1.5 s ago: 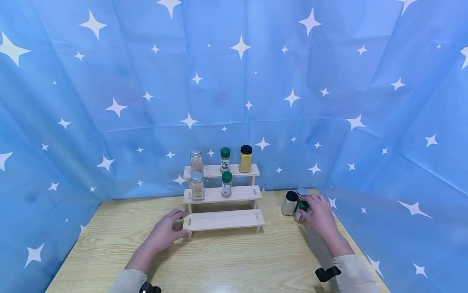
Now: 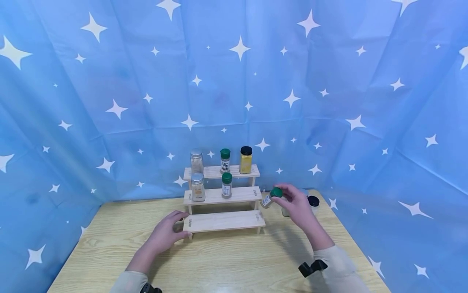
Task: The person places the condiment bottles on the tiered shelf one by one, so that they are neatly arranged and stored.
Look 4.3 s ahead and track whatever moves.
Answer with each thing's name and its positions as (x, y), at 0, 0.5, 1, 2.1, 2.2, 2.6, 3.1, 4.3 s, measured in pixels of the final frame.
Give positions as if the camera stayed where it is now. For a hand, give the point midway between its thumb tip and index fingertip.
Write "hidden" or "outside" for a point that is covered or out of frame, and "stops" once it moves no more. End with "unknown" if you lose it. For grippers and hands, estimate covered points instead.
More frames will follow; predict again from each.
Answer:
green-capped spice bottle: (271, 197) (258, 195) (249, 183) stops
right hand: (278, 193) (263, 186) (253, 176) (255, 179) (260, 181) (288, 187) (319, 194) (314, 203)

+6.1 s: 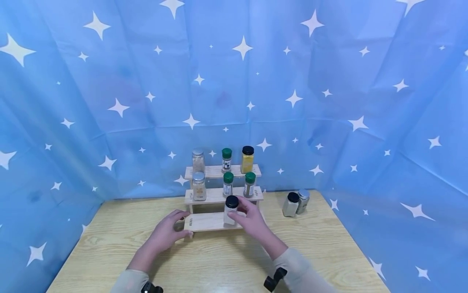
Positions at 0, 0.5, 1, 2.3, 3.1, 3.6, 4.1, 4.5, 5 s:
black-capped jar of white powder: (231, 210) (211, 210) (201, 212) stops
black-capped jar of beige powder: (291, 204) (291, 204) (291, 204) (291, 204) (291, 204) (291, 205) (289, 203) (286, 205) (281, 209)
right hand: (234, 206) (214, 207) (204, 207) (233, 213) (293, 202) (299, 200) (295, 198) (291, 200) (287, 204)

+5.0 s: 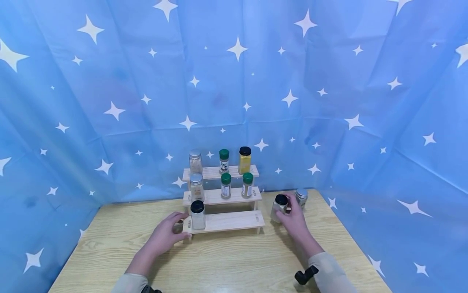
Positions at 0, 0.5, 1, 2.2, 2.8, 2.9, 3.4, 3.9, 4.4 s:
black-capped jar of beige powder: (279, 208) (272, 205) (257, 208) (229, 213) stops
right hand: (285, 203) (277, 201) (263, 201) (232, 208) (231, 208) (232, 208) (243, 207) (262, 204) (305, 195)

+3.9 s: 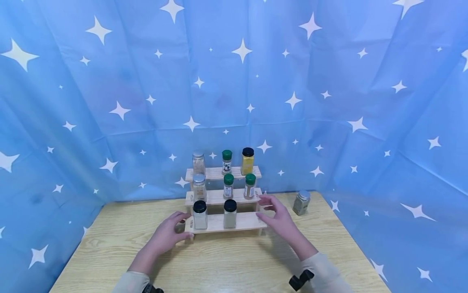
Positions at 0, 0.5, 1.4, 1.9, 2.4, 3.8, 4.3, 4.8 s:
silver-capped glass spice jar: (301, 203) (300, 203) (301, 203) (299, 205) (291, 206) (260, 210) (253, 212) (252, 213)
right hand: (264, 205) (308, 197) (309, 197) (307, 199) (297, 201) (265, 204) (257, 207) (256, 208)

